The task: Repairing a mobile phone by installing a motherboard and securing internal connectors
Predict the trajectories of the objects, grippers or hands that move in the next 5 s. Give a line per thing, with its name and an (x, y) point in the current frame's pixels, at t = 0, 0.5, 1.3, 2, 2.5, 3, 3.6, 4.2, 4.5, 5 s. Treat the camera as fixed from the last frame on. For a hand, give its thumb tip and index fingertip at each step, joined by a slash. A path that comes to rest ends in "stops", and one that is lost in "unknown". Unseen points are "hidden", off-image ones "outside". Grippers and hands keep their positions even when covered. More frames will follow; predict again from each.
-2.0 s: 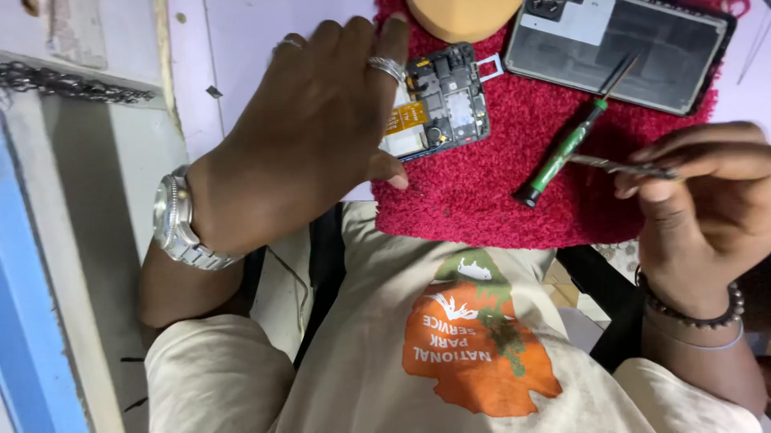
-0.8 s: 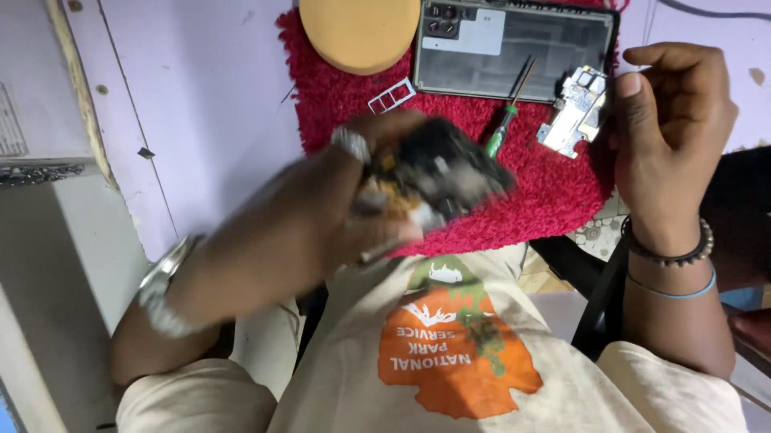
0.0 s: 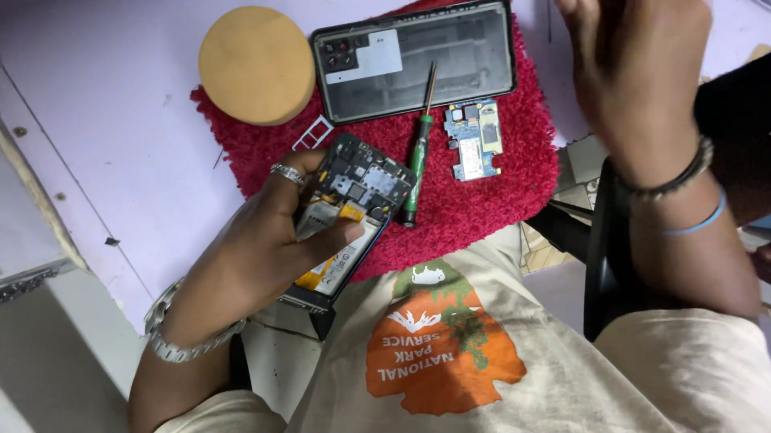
blue phone motherboard: (473, 140) (473, 140) (473, 140) (473, 140) (473, 140) (509, 135) (482, 140) (451, 191) (413, 273) (456, 218)
green-handled screwdriver: (420, 144) (420, 144) (420, 144) (420, 144) (420, 144) (420, 144) (420, 144) (420, 144) (424, 164) (432, 193)
thin metal tweezers: (549, 22) (533, 77) (497, 202) (534, 64) hidden hidden (556, 9) (556, 9) (556, 9) hidden
left hand: (355, 225)/(332, 161) (361, 228)/(334, 148) (361, 231)/(334, 151) (360, 230)/(329, 152) (368, 239)/(337, 158) (378, 250)/(331, 152) (380, 260)/(309, 137) (377, 239)/(311, 135) (361, 230)/(327, 200) (332, 208)/(336, 184)
right hand: outside/(597, 4) outside (521, 185)/(501, 202) (536, 91)/(548, 98) (469, 191)/(486, 104) (544, 176)/(533, 79) (503, 160)/(497, 118) (451, 194)/(463, 177) (432, 278)/(422, 260) (463, 236)/(488, 215)

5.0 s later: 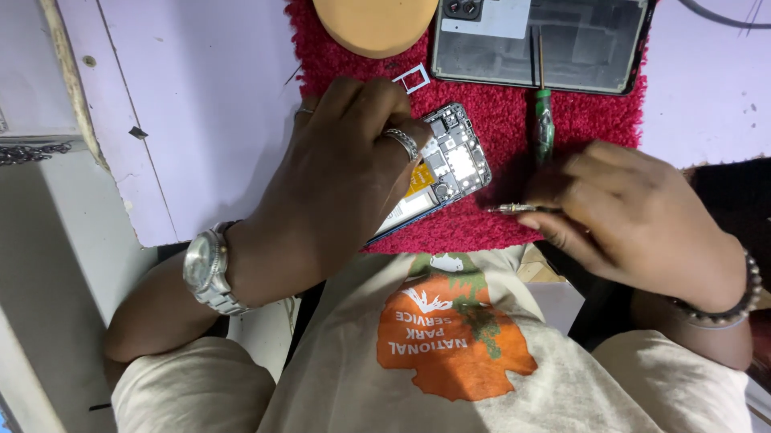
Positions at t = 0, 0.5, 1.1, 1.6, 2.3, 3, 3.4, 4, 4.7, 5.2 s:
blue phone motherboard: (520, 208) (516, 157) (459, 150) (468, 149) (480, 142) (468, 149) (462, 155) stops
left hand: (400, 163)/(416, 139) (409, 165)/(405, 152) (398, 156)/(398, 148) (397, 156)/(400, 146) (389, 159)/(399, 146) (397, 162)/(407, 143) (399, 162)/(407, 141) (395, 157)/(404, 140) (394, 160)/(410, 137) (398, 156)/(409, 134)
right hand: (525, 228)/(556, 213) (520, 194)/(538, 150) (476, 162)/(469, 107) (501, 188)/(487, 112) (528, 115)/(510, 128) (488, 105)/(484, 120) (482, 109)/(486, 124) (473, 112)/(473, 128) (476, 111)/(479, 120) (473, 108)/(479, 117)

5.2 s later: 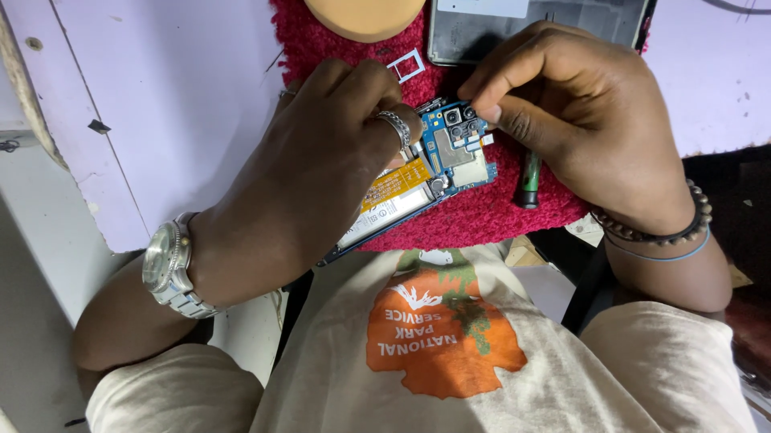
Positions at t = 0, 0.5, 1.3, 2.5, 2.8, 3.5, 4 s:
opened phone body with battery: (389, 185) (388, 185) (389, 184) (387, 186) (394, 180) (431, 173) (438, 224)
blue phone motherboard: (461, 148) (462, 145) (458, 148) (444, 150) (446, 145) (472, 128) (461, 171)
left hand: (394, 151)/(406, 127) (399, 152)/(402, 130) (397, 153)/(402, 133) (378, 157)/(407, 126) (399, 167)/(404, 112) (442, 252)/(368, 66) (459, 243)/(407, 63)
right hand: (475, 99)/(482, 108) (483, 98)/(489, 106) (474, 105)/(480, 113) (458, 103)/(463, 114) (476, 211)/(507, 205) (421, 288)/(416, 256) (424, 294)/(410, 240)

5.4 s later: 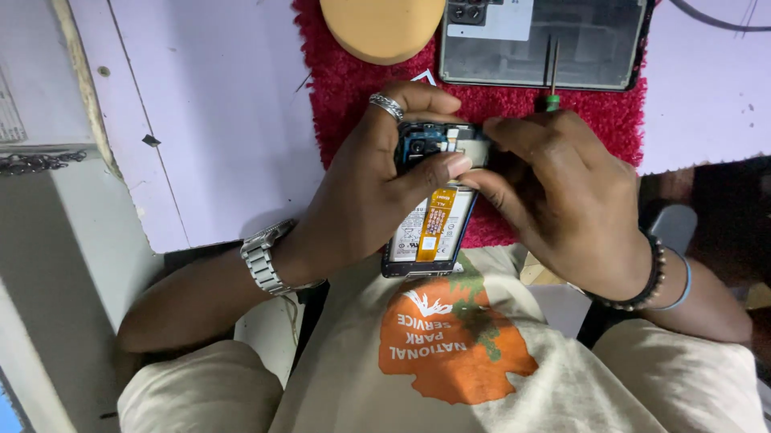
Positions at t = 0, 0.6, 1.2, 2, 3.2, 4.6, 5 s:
opened phone body with battery: (436, 198) (425, 199) (436, 182) (434, 182) (438, 187) (418, 175) (415, 174)
blue phone motherboard: (443, 148) (430, 149) (439, 136) (438, 140) (442, 164) (420, 130) (416, 130)
left hand: (459, 162)/(445, 107) (457, 159)/(445, 103) (437, 136)/(422, 84) (435, 146)/(409, 90) (439, 177)/(414, 125) (421, 132)/(392, 79) (414, 129)/(388, 74)
right hand: (470, 180)/(498, 132) (454, 174)/(481, 133) (491, 175)/(500, 146) (484, 171)/(491, 160) (482, 180)/(499, 184) (491, 187)/(501, 145) (408, 232)/(411, 186)

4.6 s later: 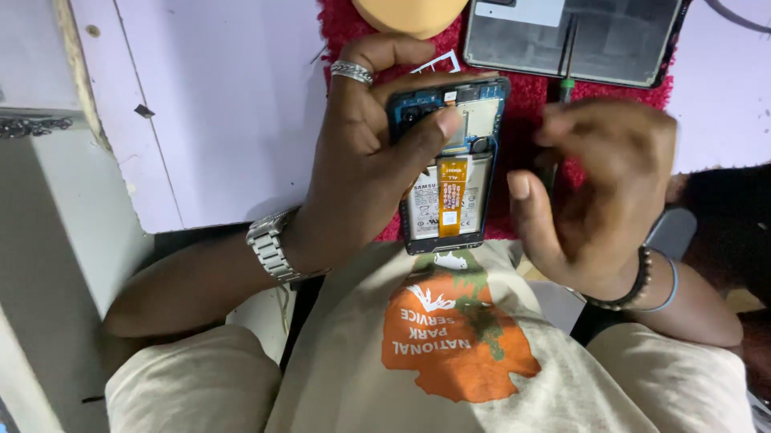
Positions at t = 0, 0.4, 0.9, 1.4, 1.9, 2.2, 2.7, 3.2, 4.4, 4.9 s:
opened phone body with battery: (447, 166) (443, 165) (440, 168) (441, 170) (442, 172) (446, 169) (445, 181) (438, 179) (437, 174) (433, 173)
blue phone motherboard: (453, 118) (448, 117) (445, 119) (446, 123) (448, 122) (457, 120) (455, 135) (450, 128) (448, 125) (444, 124)
left hand: (454, 119)/(426, 60) (447, 116)/(421, 55) (444, 118)/(415, 58) (447, 120)/(422, 58) (445, 119)/(427, 62) (454, 119)/(443, 63) (453, 140)/(468, 88) (442, 129)/(460, 80) stops
right hand: (519, 182)/(532, 139) (424, 226)/(432, 177) (430, 219)/(437, 172) (410, 206)/(403, 190) (420, 216)/(419, 213) (406, 241)/(394, 244) (390, 236)/(396, 230) (416, 226)/(427, 182) (425, 209)/(435, 168) (433, 209)/(436, 171)

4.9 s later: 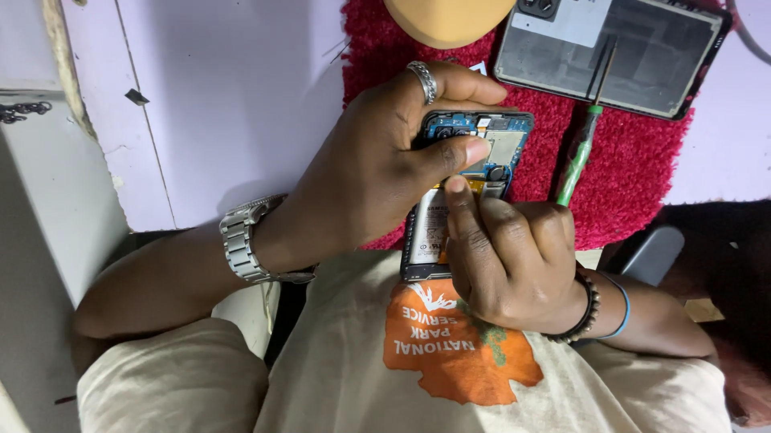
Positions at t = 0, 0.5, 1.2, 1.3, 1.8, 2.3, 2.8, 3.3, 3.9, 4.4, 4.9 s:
opened phone body with battery: (463, 194) (463, 192) (465, 194) (465, 195) (468, 193) (466, 193) (514, 191) (564, 180) (566, 191) stops
blue phone motherboard: (479, 143) (481, 142) (483, 140) (482, 141) (484, 142) (482, 144) (525, 142) (599, 130) (598, 159) (596, 163) (587, 161)
left hand: (476, 144)/(500, 95) (476, 141)/(498, 93) (481, 142)/(496, 87) (481, 144)/(496, 89) (484, 143)/(494, 89) (482, 143)/(489, 89) (527, 178)/(513, 75) (539, 257)/(498, 172) (525, 243)/(476, 198) stops
right hand: (452, 223)/(458, 185) (456, 224)/(463, 183) (475, 247)/(477, 205) (475, 242)/(479, 200) (473, 220)/(477, 180) (471, 229)/(480, 185) (515, 223)/(607, 104) (555, 218)/(710, 106) (599, 223)/(667, 175) (597, 208)/(651, 143) (593, 201)/(605, 174)

